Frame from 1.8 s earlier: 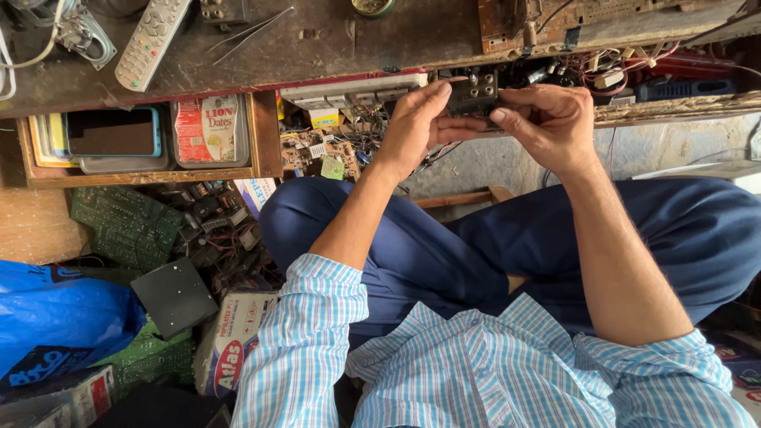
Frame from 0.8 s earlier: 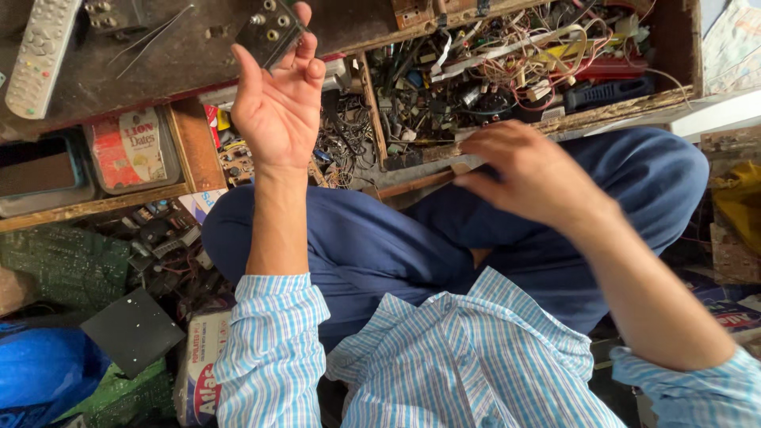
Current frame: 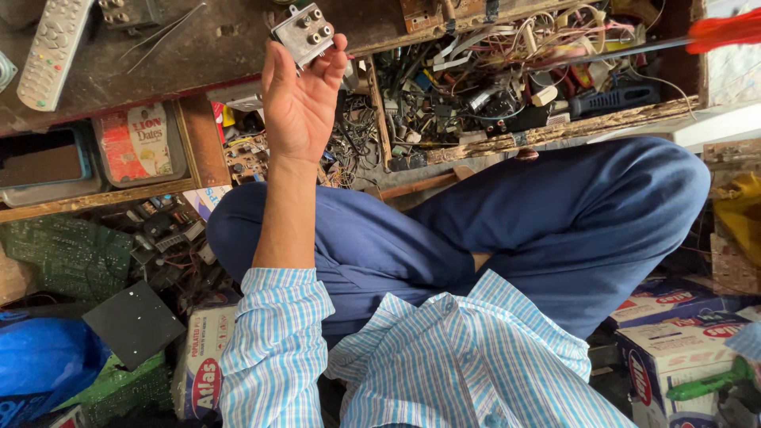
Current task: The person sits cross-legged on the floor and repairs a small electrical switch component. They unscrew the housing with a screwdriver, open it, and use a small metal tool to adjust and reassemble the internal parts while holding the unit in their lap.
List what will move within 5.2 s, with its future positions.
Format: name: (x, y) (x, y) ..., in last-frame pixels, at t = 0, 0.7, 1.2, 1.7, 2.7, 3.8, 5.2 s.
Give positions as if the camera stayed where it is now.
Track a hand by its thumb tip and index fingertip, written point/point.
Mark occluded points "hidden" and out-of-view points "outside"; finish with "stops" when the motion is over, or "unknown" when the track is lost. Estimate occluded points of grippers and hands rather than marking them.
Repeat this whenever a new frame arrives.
small black switch unit with four sockets: (303, 36) (299, 36) (254, 35) (286, 47) (339, 32) stops
long red-handled screwdriver: (678, 43) (696, 158) (581, 182) (478, 167) (445, 135) (433, 141) (417, 133)
left hand: (272, 51)/(299, 23) (262, 47)/(307, 22) (224, 51)/(261, 23) (276, 56)/(282, 44) (350, 43)/(328, 13) stops
right hand: (644, 97)/(651, 59) (674, 239)/(671, 200) (655, 233)/(647, 202) (607, 218)/(603, 196) (536, 188)/(555, 167) (518, 190)/(533, 167) (516, 186)/(532, 152)

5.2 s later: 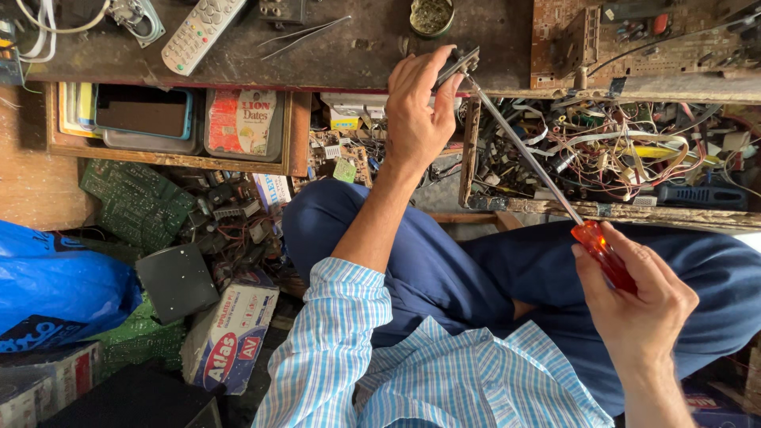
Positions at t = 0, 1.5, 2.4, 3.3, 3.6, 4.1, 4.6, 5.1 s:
long red-handled screwdriver: (555, 194) (557, 191) (568, 187) (576, 177) (575, 191) (574, 188) (579, 177) (579, 176)
right hand: (583, 252)/(608, 225) (590, 253)/(610, 222) (621, 252)/(630, 229) (620, 251)/(648, 234) (609, 253)/(618, 235) (618, 244)/(634, 234) (621, 250)/(651, 222) (623, 249)/(648, 221)

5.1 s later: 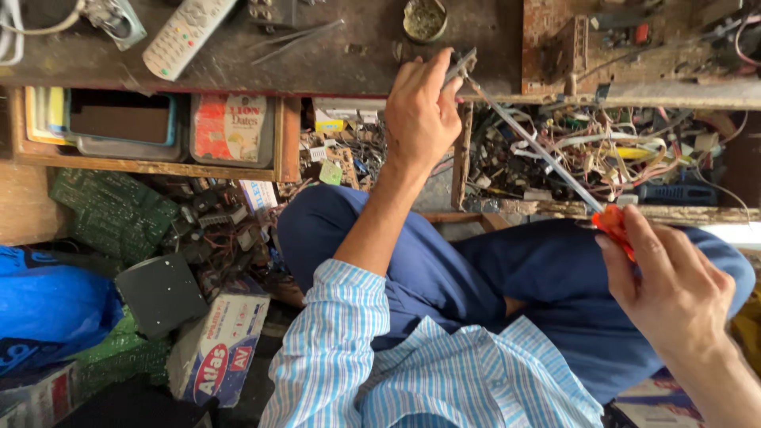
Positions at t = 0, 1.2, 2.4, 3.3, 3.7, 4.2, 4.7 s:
small black switch unit with four sockets: (459, 67) (463, 86) (458, 75) (460, 74) (463, 72) stops
long red-handled screwdriver: (566, 177) (604, 202) (570, 197) (569, 184) (560, 199) (575, 200) (587, 202)
left hand: (454, 78)/(447, 47) (459, 104)/(454, 75) (461, 85)/(450, 55) (460, 84)/(450, 55) stops
right hand: (608, 246)/(631, 219) (637, 248)/(642, 235) (608, 249)/(628, 230) (613, 254)/(627, 228) (616, 255)/(592, 239) (645, 236)/(600, 260) (666, 241)/(639, 221)

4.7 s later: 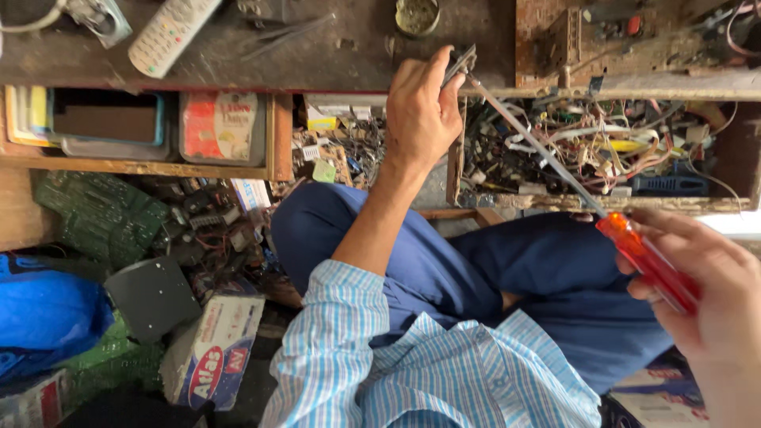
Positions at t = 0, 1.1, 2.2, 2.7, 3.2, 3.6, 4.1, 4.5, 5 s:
small black switch unit with four sockets: (459, 65) (459, 69) (456, 66) (453, 63) (489, 116) (516, 140) (521, 140) (471, 94) (484, 117)
long red-handled screwdriver: (581, 195) (579, 185) (573, 187) (597, 192) (604, 179) (603, 170) stops
left hand: (457, 76)/(448, 46) (458, 80)/(449, 50) (456, 76)/(447, 46) (454, 71)/(444, 40) (486, 123)/(479, 96) (504, 156)/(507, 116) (508, 158)/(520, 122) (464, 102)/(456, 73) (482, 122)/(480, 99)
right hand: (661, 232)/(633, 213) (682, 248)/(653, 244) (660, 250)/(646, 235) (661, 253)/(681, 254) (692, 194)/(700, 190) (531, 156)/(541, 156) (527, 155)/(531, 155) (543, 205)/(549, 203) (555, 207)/(576, 206)

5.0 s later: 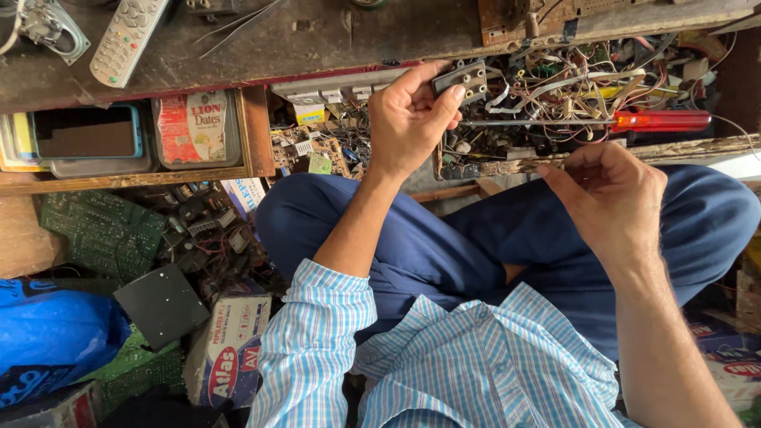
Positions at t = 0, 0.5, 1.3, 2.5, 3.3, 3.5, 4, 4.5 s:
small black switch unit with four sockets: (460, 83) (463, 89) (465, 89) (465, 71) (461, 57) (457, 63) (262, 248) (282, 162)
metal tweezers: (238, 25) (238, 25) (238, 25) (238, 25) (238, 25) (238, 25) (222, 39) (265, 29)
left hand: (458, 89)/(454, 64) (454, 86)/(456, 62) (450, 80)/(458, 74) (438, 76)/(447, 55) (460, 97)/(451, 64) (442, 82)/(444, 72) (241, 268)/(238, 228) (256, 184)/(254, 133)
right hand: (547, 168)/(570, 165) (547, 157)/(550, 143) (547, 133)/(552, 150) (534, 144)/(531, 131) (523, 155)/(530, 144) (523, 142)/(534, 121) (263, 42)/(254, 31) (280, 29)/(254, 3)

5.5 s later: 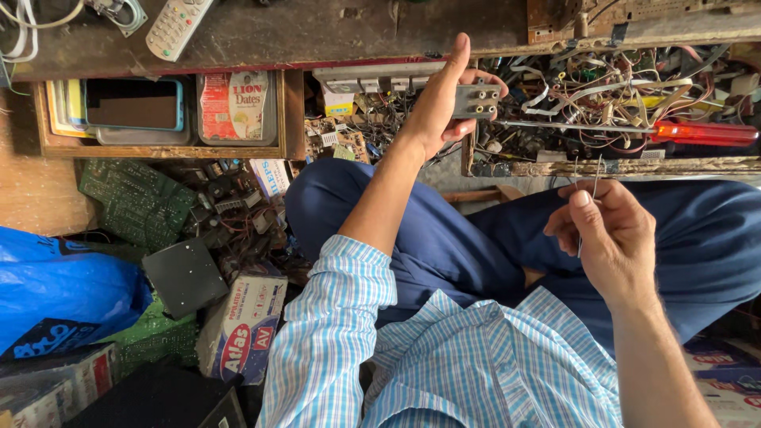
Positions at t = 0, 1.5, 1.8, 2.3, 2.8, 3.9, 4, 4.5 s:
small black switch unit with four sockets: (476, 101) (457, 109) (458, 112) (460, 106) (464, 105) (472, 99) (477, 100) (521, 112)
metal tweezers: (585, 196) (503, 168) (500, 154) (481, 124) (479, 120) (483, 127) (489, 128) hidden
left hand: (457, 38)/(502, 94) (433, 64)/(493, 74) (437, 64)/(496, 73) (430, 63)/(484, 79) (432, 65)/(486, 80) (452, 70)/(470, 71) (457, 73)/(474, 76) (507, 82)/(516, 96)
right hand: (578, 192)/(564, 195) (498, 172)/(494, 182) (495, 164)/(494, 168) (475, 128)/(472, 142) (471, 125)/(475, 150) (473, 116)/(474, 108) (480, 116)/(483, 109) (523, 133)/(526, 122)

